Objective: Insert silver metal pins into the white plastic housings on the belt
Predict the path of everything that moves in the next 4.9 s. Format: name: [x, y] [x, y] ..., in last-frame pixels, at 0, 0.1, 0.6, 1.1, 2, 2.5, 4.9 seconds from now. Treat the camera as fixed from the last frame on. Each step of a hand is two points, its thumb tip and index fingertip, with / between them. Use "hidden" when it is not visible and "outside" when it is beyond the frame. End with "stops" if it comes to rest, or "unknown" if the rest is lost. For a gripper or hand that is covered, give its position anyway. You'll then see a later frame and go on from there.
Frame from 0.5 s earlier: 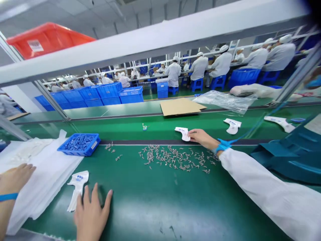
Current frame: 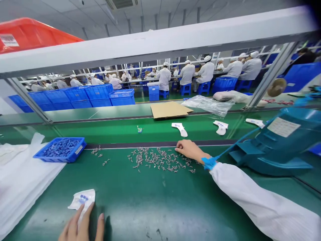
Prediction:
white plastic housing: [99, 196] [108, 196] [164, 195] [169, 196] [161, 201] [161, 199] [173, 135]
white plastic housing: hidden hidden hidden hidden [74, 194] [74, 194] [165, 203]
right hand: [177, 148]/[178, 149] [174, 149]/[176, 148] [180, 167]/[178, 169] [177, 209]/[179, 209] [169, 209]/[176, 219] [171, 207]/[176, 208] [179, 164]/[177, 167]

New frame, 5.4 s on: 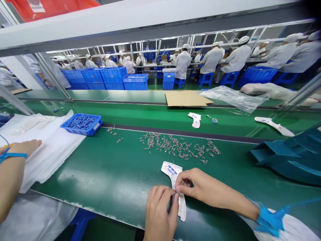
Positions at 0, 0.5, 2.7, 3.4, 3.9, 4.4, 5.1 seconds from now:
white plastic housing: [175, 177] [173, 179] [253, 127] stops
left hand: [172, 195]/[178, 198] [178, 205]/[176, 185] unknown
right hand: [177, 186]/[180, 196] [177, 189]/[184, 194] [208, 142]/[202, 139] [208, 140]/[206, 142] [198, 149]/[196, 151] [197, 152]/[193, 154] [195, 155]/[193, 158]

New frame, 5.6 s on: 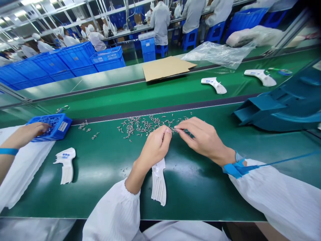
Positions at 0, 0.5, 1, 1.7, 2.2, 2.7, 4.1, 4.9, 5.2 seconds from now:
white plastic housing: [159, 175] [159, 175] [159, 175] [152, 177] [151, 177] [142, 170] [185, 97] stops
white plastic housing: [67, 163] [67, 163] [67, 163] [67, 163] [67, 163] [67, 163] [158, 169] [160, 170] [159, 172]
small silver metal pin: [174, 131] [173, 131] [159, 145] hidden hidden hidden hidden hidden hidden
left hand: [169, 129]/[171, 139] [170, 134]/[171, 132] [158, 151]/[161, 149] [163, 194]/[154, 170] [163, 194]/[154, 170] [152, 185]/[147, 165] [163, 193]/[164, 176] [158, 181]/[160, 167] [157, 182]/[159, 169]
right hand: [179, 130]/[175, 131] [177, 132]/[173, 132] [159, 146]/[161, 149] [155, 181]/[163, 189] [158, 179]/[160, 177] [152, 179]/[154, 174] [176, 119]/[176, 123] [177, 124]/[174, 127] [167, 141]/[168, 141]

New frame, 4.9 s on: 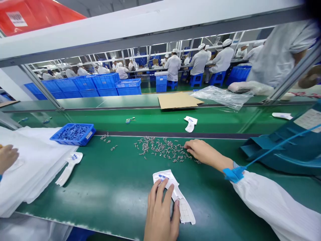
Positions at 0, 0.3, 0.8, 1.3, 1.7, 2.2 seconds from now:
left hand: [171, 201]/[175, 186] [172, 201]/[175, 187] [171, 198]/[176, 202] [175, 204]/[176, 192] [181, 213]/[173, 188] [181, 213]/[173, 189]
right hand: [189, 149]/[187, 151] [182, 162]/[183, 162] [173, 198]/[174, 195] [178, 196]/[181, 202] [179, 198]/[182, 204] [176, 196]/[181, 203]

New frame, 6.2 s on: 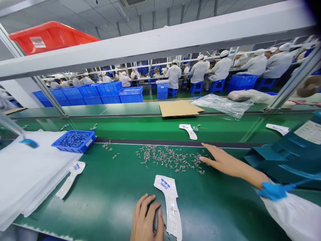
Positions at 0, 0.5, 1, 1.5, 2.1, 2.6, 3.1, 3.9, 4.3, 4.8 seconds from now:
left hand: [155, 210]/[159, 205] [156, 210]/[159, 204] [157, 211]/[159, 203] [157, 210]/[157, 202] [161, 215]/[164, 206] [179, 231]/[184, 232] [175, 234]/[178, 227] [178, 227]/[171, 201] stops
right hand: [200, 159]/[200, 148] [187, 171]/[184, 154] [211, 170]/[211, 154] [245, 186]/[238, 175] [218, 193]/[212, 188] [183, 223]/[181, 218] [181, 221]/[182, 235] [177, 204]/[180, 213] [177, 204]/[178, 210] [178, 204]/[180, 202]

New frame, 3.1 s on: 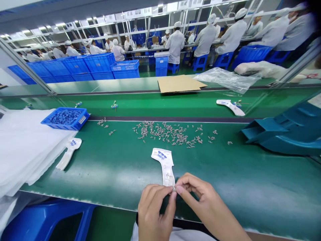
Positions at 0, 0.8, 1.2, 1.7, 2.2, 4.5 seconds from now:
white plastic housing: [167, 167] [168, 168] [168, 168] [168, 166] [169, 165] [214, 105]
left hand: [170, 194]/[173, 189] [173, 188]/[167, 169] [172, 188]/[167, 169] [172, 187]/[167, 169] [167, 183]/[163, 167] unknown
right hand: [176, 184]/[177, 194] [173, 171]/[175, 178] [172, 171]/[174, 176] [174, 171]/[175, 169] [170, 172]/[172, 156] [184, 151]/[181, 146]

